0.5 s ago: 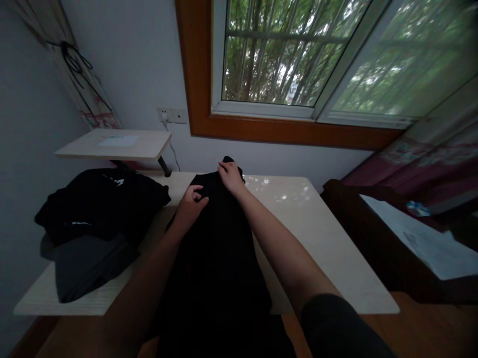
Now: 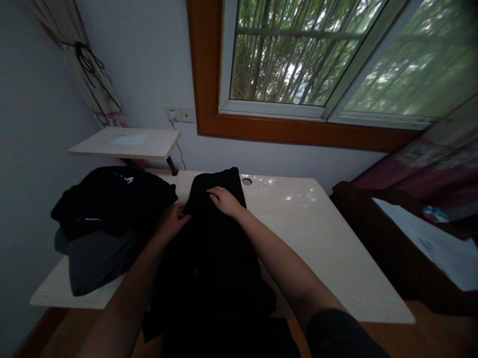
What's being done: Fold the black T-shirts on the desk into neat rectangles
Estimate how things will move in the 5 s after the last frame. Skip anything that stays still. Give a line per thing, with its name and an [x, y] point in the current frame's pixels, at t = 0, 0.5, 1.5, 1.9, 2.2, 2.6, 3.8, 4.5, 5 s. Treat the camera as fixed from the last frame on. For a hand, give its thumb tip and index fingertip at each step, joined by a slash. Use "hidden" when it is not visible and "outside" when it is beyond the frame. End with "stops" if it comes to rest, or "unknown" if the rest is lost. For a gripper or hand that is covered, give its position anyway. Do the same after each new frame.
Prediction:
black T-shirt with pink print: [214, 251] [215, 250] [213, 248] [212, 248] [213, 248] [214, 247] [217, 243] stops
right hand: [210, 197]/[204, 191] [228, 206]/[222, 198] [216, 169]/[216, 169] [208, 176]/[208, 165] [211, 184]/[208, 174] [229, 195]/[227, 187] [246, 202]/[242, 201] [246, 211]/[243, 209] [253, 218]/[249, 217]

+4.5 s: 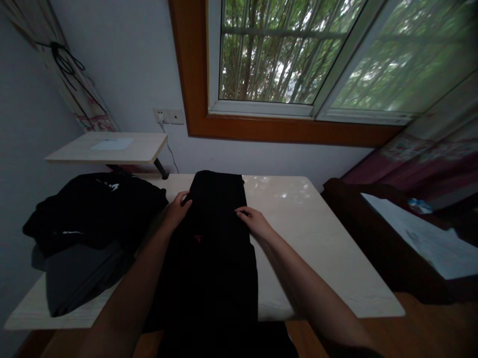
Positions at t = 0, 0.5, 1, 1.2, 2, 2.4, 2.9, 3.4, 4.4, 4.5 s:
left hand: [191, 200]/[189, 193] [190, 198]/[195, 197] [194, 188]/[197, 185] [194, 194]/[196, 189] [185, 238]/[191, 219] [185, 238]/[192, 220] [202, 239]/[197, 243] [198, 262]/[198, 256] [189, 211]/[190, 204] [192, 207]/[193, 197]
right hand: [238, 213]/[235, 211] [245, 219]/[242, 219] [243, 200]/[241, 197] [242, 210]/[240, 205] [248, 254]/[245, 242] [254, 251]/[247, 239] [255, 233]/[253, 230] [247, 233]/[245, 226] [245, 213]/[246, 203] [243, 210]/[244, 199]

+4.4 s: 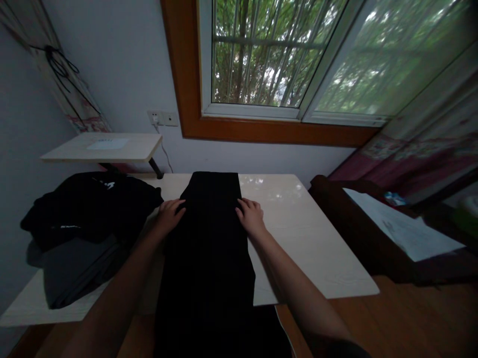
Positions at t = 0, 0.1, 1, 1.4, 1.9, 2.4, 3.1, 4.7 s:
black T-shirt with pink print: [211, 241] [211, 240] [213, 235] [213, 235] [213, 231] [214, 220] [214, 224] [214, 224]
left hand: [183, 208]/[184, 202] [187, 205]/[187, 196] [192, 193]/[192, 186] [190, 214]/[192, 207] [189, 212]/[191, 205] [191, 204]/[192, 197] [186, 242]/[185, 220] [185, 245]/[188, 230]
right hand: [238, 209]/[238, 199] [236, 206]/[236, 196] [236, 190]/[235, 183] [241, 209]/[237, 205] [244, 209]/[238, 206] [240, 204]/[238, 197] [249, 243]/[250, 245] [203, 280]/[203, 258]

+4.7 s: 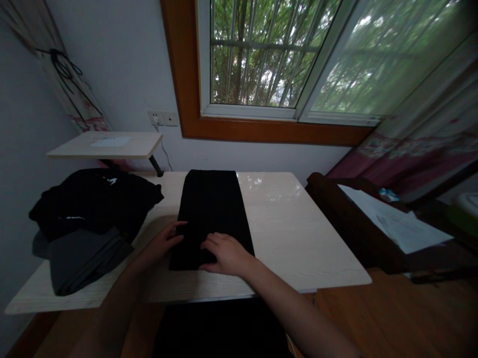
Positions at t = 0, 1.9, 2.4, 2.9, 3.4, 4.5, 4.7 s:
black T-shirt with pink print: [212, 218] [212, 219] [211, 224] [212, 225] [212, 225] [212, 231] [213, 232]
right hand: [202, 270]/[202, 250] [234, 225]/[232, 213] [245, 235]/[242, 230] [248, 258]/[244, 241] [244, 234]/[243, 218] [243, 223]/[243, 213] [243, 225]/[243, 218]

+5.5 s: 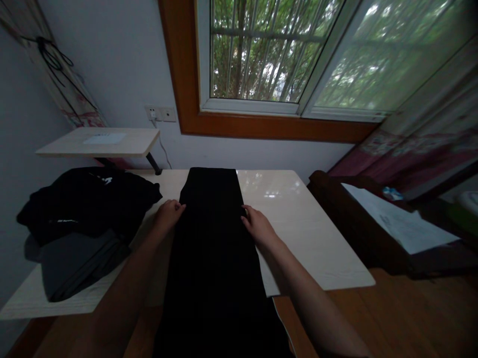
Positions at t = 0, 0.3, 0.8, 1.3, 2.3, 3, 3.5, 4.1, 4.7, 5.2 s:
left hand: [184, 205]/[180, 210] [177, 205]/[177, 210] [179, 207]/[178, 208] [205, 217]/[208, 207] [186, 216]/[187, 205] [189, 201]/[189, 192] [189, 199]/[190, 190] [187, 226]/[193, 214] [180, 233]/[185, 223] [180, 239]/[185, 214]
right hand: [243, 218]/[242, 207] [245, 219]/[242, 213] [228, 224]/[225, 210] [221, 249]/[217, 229] [241, 216]/[240, 205] [238, 198]/[236, 192] [237, 200]/[237, 191] [235, 264]/[224, 239] [244, 222]/[243, 209] [244, 231]/[240, 225]

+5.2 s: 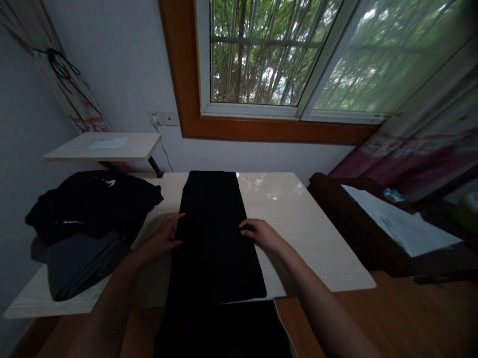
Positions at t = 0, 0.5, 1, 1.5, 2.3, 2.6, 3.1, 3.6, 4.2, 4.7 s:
left hand: [180, 240]/[185, 216] [183, 233]/[183, 212] [181, 254]/[192, 227] [185, 226]/[179, 209] [182, 229]/[180, 214] [186, 215]/[181, 213] [182, 212]/[181, 214] [189, 212]/[191, 203] [185, 239]/[187, 233] [191, 224]/[190, 213]
right hand: [243, 233]/[240, 227] [249, 246]/[244, 234] [256, 263]/[250, 250] [250, 230]/[247, 221] [250, 238]/[247, 234] [247, 227]/[245, 220] [248, 229]/[245, 220] [245, 219]/[244, 209] [253, 254]/[251, 251] [248, 223]/[243, 216]

